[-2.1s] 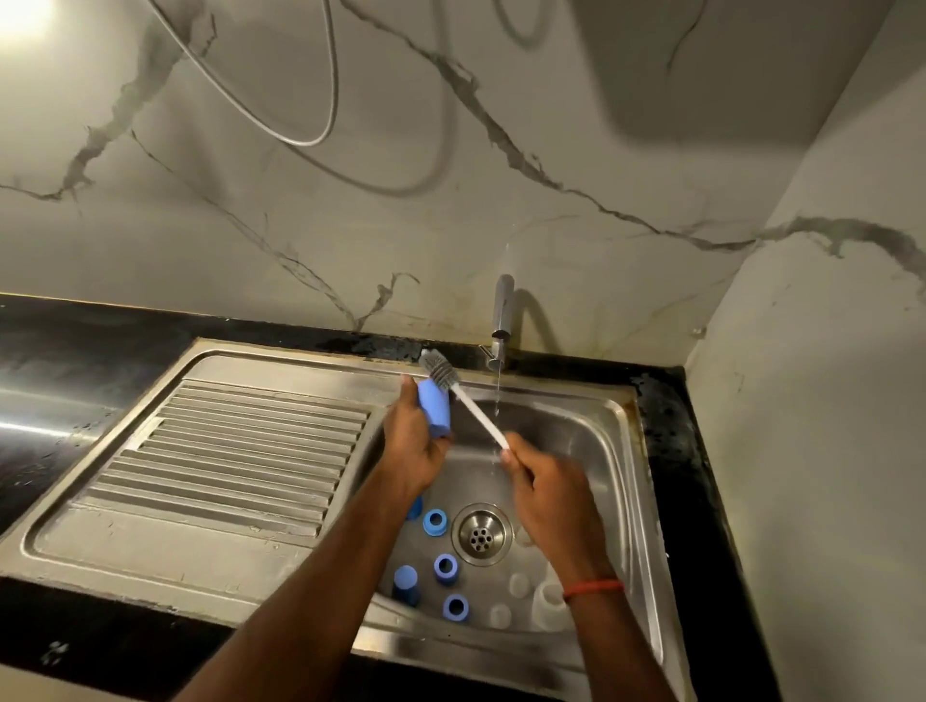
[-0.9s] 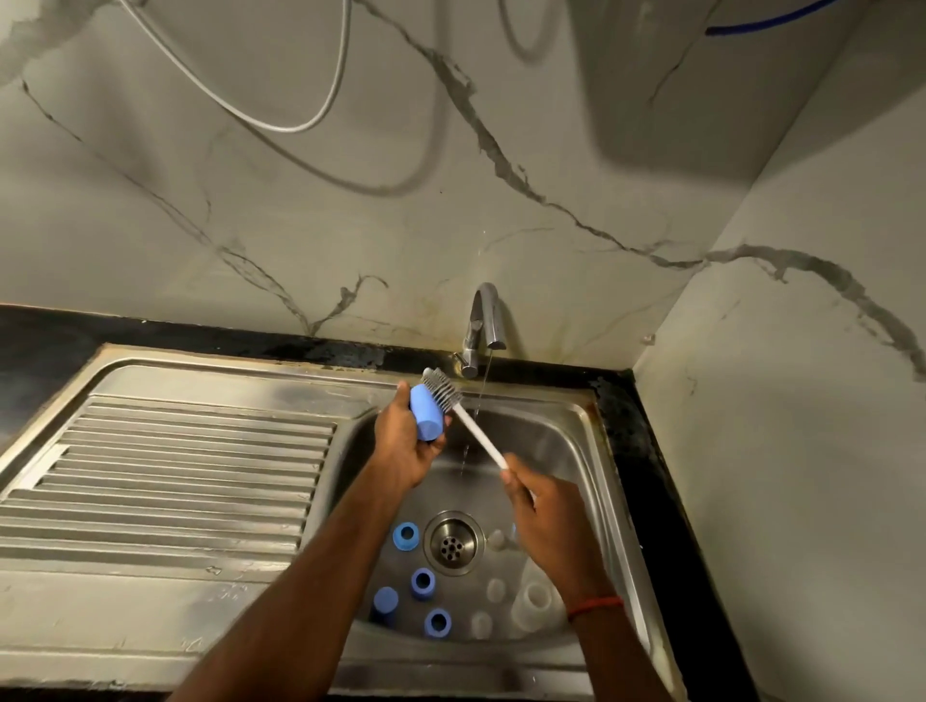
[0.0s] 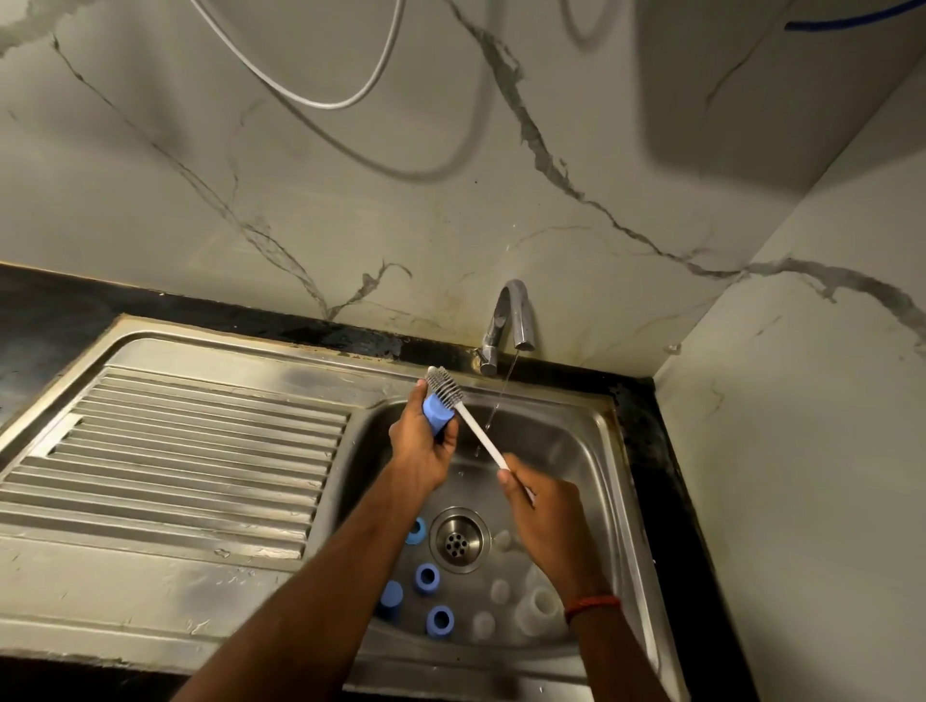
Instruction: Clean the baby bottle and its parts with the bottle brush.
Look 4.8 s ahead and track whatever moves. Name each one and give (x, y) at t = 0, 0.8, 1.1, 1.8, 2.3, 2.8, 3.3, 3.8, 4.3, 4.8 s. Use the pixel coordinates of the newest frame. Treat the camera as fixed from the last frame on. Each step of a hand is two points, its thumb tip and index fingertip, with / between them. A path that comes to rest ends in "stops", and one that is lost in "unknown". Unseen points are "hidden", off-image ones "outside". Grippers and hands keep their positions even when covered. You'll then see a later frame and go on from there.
white bottle brush with grey bristles: (489, 446) (485, 460) (490, 432) (484, 480) (482, 448) (473, 448) (490, 465) (483, 454) (499, 464) (518, 474)
light blue bottle cap: (437, 412) (415, 404) (443, 401) (427, 406) (444, 427) (423, 418) (418, 413) (418, 390) (409, 408) (403, 447)
left hand: (430, 385)/(442, 399) (418, 388)/(428, 391) (421, 353)/(448, 386) (404, 364)/(446, 395) (424, 378)/(453, 401) (401, 369)/(435, 402) (402, 370)/(410, 392) (395, 345)/(402, 373) (389, 365)/(395, 391) (410, 403)/(403, 425)
right hand: (503, 472)/(495, 457) (504, 485)/(496, 471) (501, 462)/(502, 438) (499, 510)/(489, 487) (496, 472)/(490, 454) (484, 471)/(473, 471) (508, 487)/(505, 463) (493, 469)/(487, 455) (514, 479)/(508, 471) (536, 494)/(527, 485)

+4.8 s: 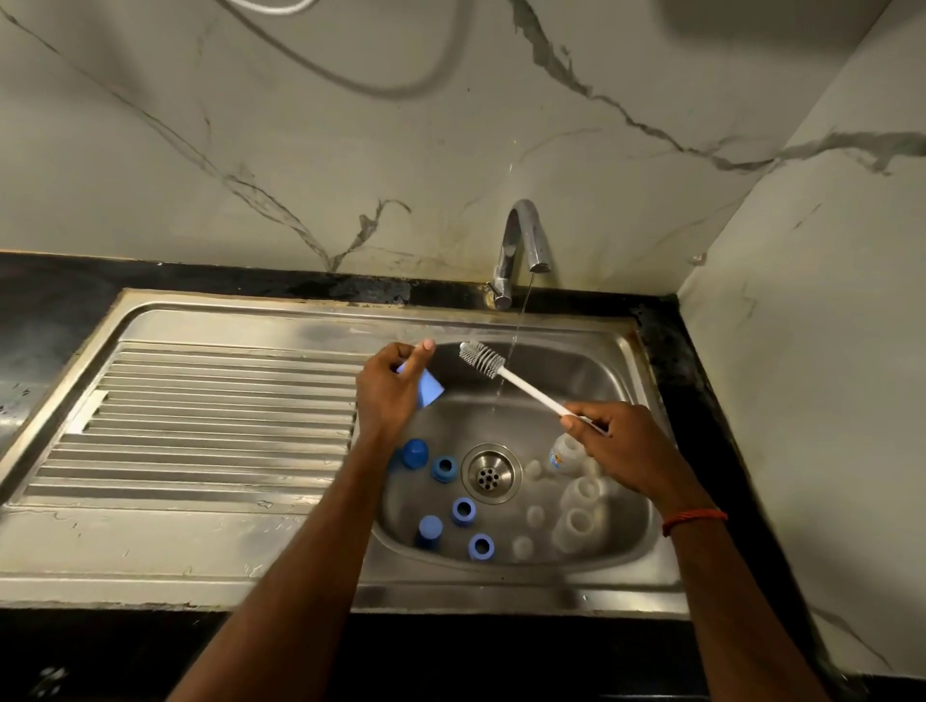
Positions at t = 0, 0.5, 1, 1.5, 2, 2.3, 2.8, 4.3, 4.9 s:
white bottle brush with grey bristles: (547, 401) (551, 413) (562, 412) (570, 411) (575, 406) (582, 401) (583, 376) (579, 354) (593, 388)
light blue bottle cap: (425, 386) (425, 473) (423, 482) (421, 490) (420, 498) stops
clear baby bottle with cartoon print: (566, 454) (566, 454) (566, 454) (566, 454) (566, 454) (566, 454) (566, 454) (490, 360) (478, 351)
left hand: (427, 341)/(423, 365) (427, 482)/(433, 462) (422, 478)/(429, 465) (421, 489)/(427, 478) (459, 458)/(460, 439) (508, 430)/(498, 419) (570, 439)/(566, 418) (495, 334)/(484, 320) (505, 375)/(490, 326)
right hand: (566, 418)/(557, 411) (569, 432)/(560, 426) (578, 430)/(570, 424) (587, 431)/(579, 424) (591, 431)/(583, 416) (597, 425)/(591, 409) (597, 386)/(593, 373) (589, 373)/(588, 379) (612, 400)/(606, 387)

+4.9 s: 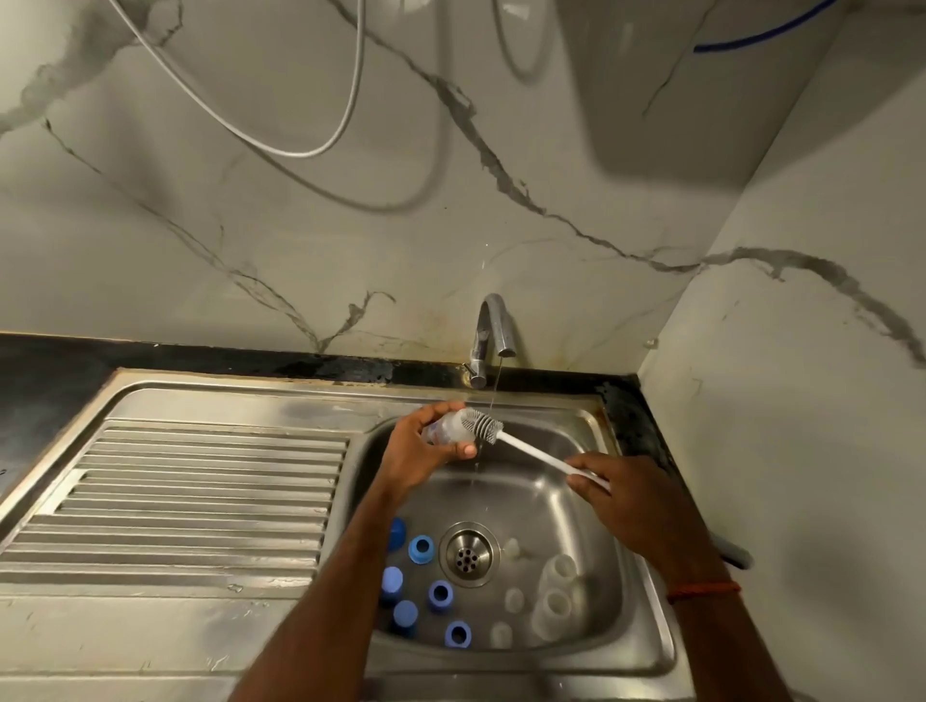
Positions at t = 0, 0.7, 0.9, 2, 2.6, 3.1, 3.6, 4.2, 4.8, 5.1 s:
white bottle brush with grey bristles: (553, 462) (522, 469) (490, 475) (483, 472) (486, 460) (483, 462) (492, 448) (491, 438) (493, 474) (493, 456)
clear baby bottle with cartoon print: (451, 428) (450, 428) (441, 451) (424, 422) (415, 433) (436, 435) (429, 423) (422, 407) (409, 431) (391, 429)
left hand: (475, 451)/(462, 405) (447, 412)/(426, 385) (423, 415)/(439, 431) (399, 389)/(407, 401) (394, 403)/(401, 409) (386, 409)/(426, 407) (387, 388)/(427, 398) (375, 369)/(430, 377) (359, 400)/(412, 406) (342, 403)/(387, 409)
right hand: (569, 473)/(565, 460) (522, 468)/(519, 452) (497, 472)/(498, 461) (491, 474)/(490, 483) (500, 457)/(499, 464) (513, 480)/(495, 471) (502, 451)/(504, 451) (501, 444)/(503, 448) (486, 484)/(472, 470) (511, 471)/(516, 463)

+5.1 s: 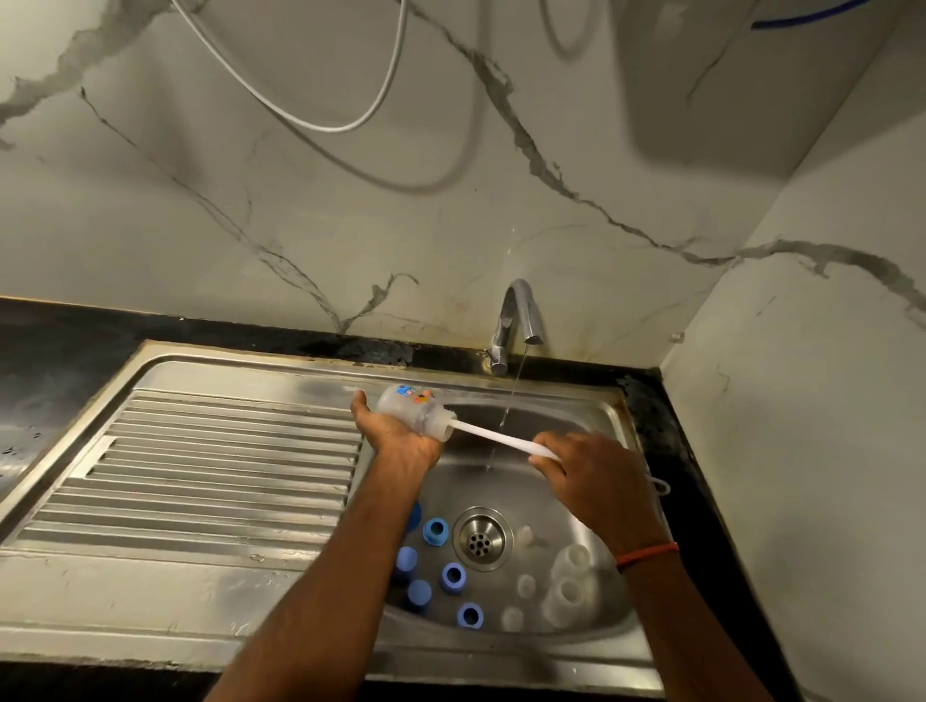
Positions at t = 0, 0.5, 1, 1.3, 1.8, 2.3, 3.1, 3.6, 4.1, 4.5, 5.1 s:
white bottle brush with grey bristles: (518, 443) (505, 453) (504, 448) (508, 458) (521, 452) (510, 457) (508, 453) (577, 424) (550, 441) (526, 416) (528, 435)
clear baby bottle with cartoon print: (414, 411) (416, 397) (409, 413) (416, 400) (423, 405) (412, 409) (402, 398) (391, 407) (430, 391) (448, 388) (436, 385)
left hand: (369, 383)/(411, 391) (374, 369)/(418, 374) (372, 380)/(410, 389) (381, 368)/(416, 374) (392, 379)/(421, 382) (381, 381)/(403, 388) (363, 367)/(393, 372) (340, 385)/(381, 394) (420, 375)/(422, 380) (441, 367)/(436, 378) (417, 367)/(426, 380)
right hand: (536, 459)/(540, 451) (512, 459)/(513, 465) (517, 450)/(522, 468) (508, 469)/(531, 479) (521, 467)/(556, 484) (529, 462)/(562, 494) (528, 459)/(561, 494) (597, 443)/(610, 471) (570, 462)/(574, 471) (542, 435)/(537, 421) (546, 456)/(541, 444)

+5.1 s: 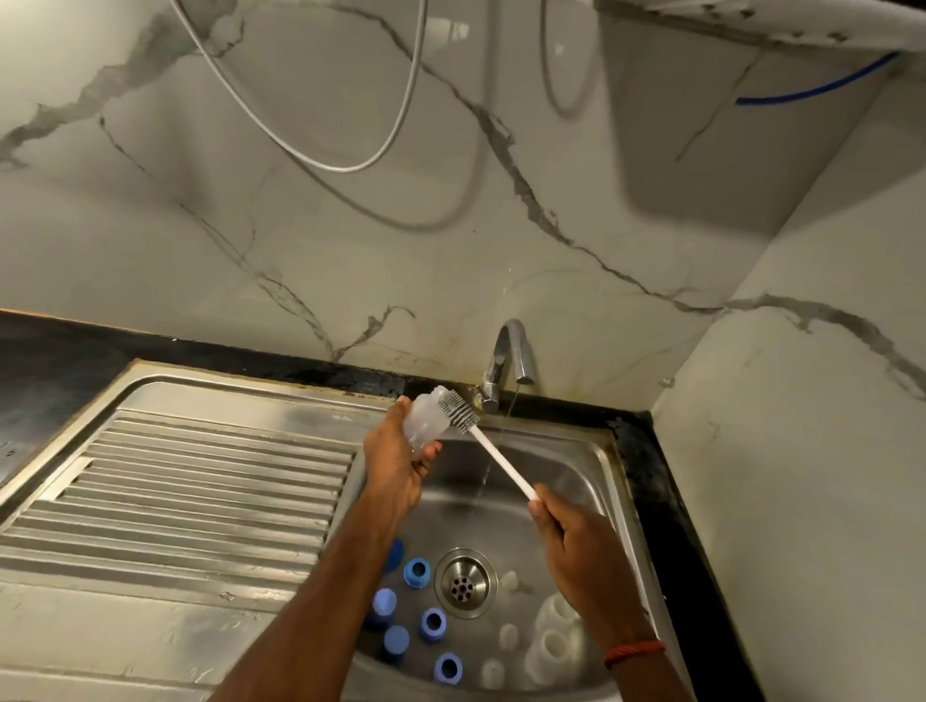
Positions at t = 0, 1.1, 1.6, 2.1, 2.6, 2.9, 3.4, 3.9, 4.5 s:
white bottle brush with grey bristles: (517, 476) (522, 466) (519, 462) (505, 448) (514, 448) (523, 456) (511, 455) (518, 486) (521, 466)
clear baby bottle with cartoon print: (427, 420) (435, 414) (447, 428) (441, 424) (442, 413) (443, 416) (432, 424) (417, 437) (434, 436)
left hand: (408, 401)/(417, 415) (425, 382)/(435, 412) (436, 398)/(445, 398) (426, 393)/(437, 405) (425, 382)/(443, 398) (433, 377)/(455, 407) (423, 388)/(441, 407) (407, 404)/(431, 429) (430, 399)/(452, 434)
right hand: (534, 500)/(530, 486) (540, 493)/(536, 480) (535, 489)/(531, 472) (519, 474)/(519, 456) (530, 480)/(527, 463) (539, 484)/(529, 477) (531, 481)/(527, 481) (538, 514)/(535, 509) (544, 497)/(538, 479)

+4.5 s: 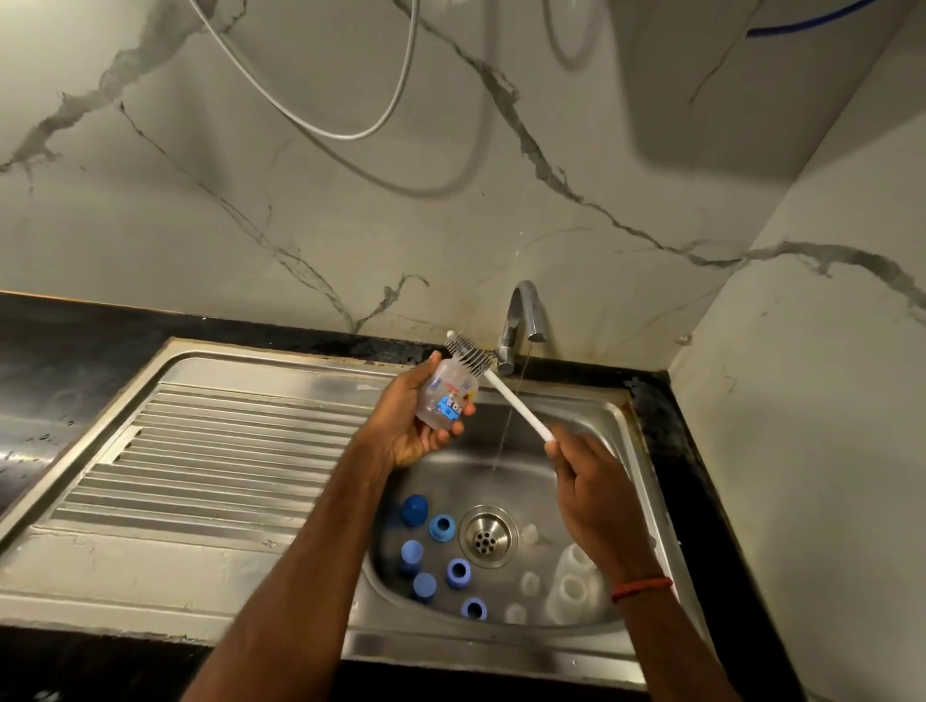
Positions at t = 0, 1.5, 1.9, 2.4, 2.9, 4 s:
white bottle brush with grey bristles: (531, 418) (513, 403) (526, 420) (544, 414) (564, 416) (491, 424)
clear baby bottle with cartoon print: (447, 394) (420, 377) (444, 395) (444, 394) (445, 402) (436, 407)
left hand: (441, 357)/(465, 392) (413, 341)/(456, 370) (432, 363)/(468, 380) (431, 370)/(460, 373) (431, 379)/(447, 388) (418, 375)/(445, 393)
right hand: (554, 446)/(548, 431) (531, 429)/(530, 414) (546, 448)/(541, 433) (564, 438)/(560, 441) (579, 438)/(574, 448) (505, 446)/(501, 439)

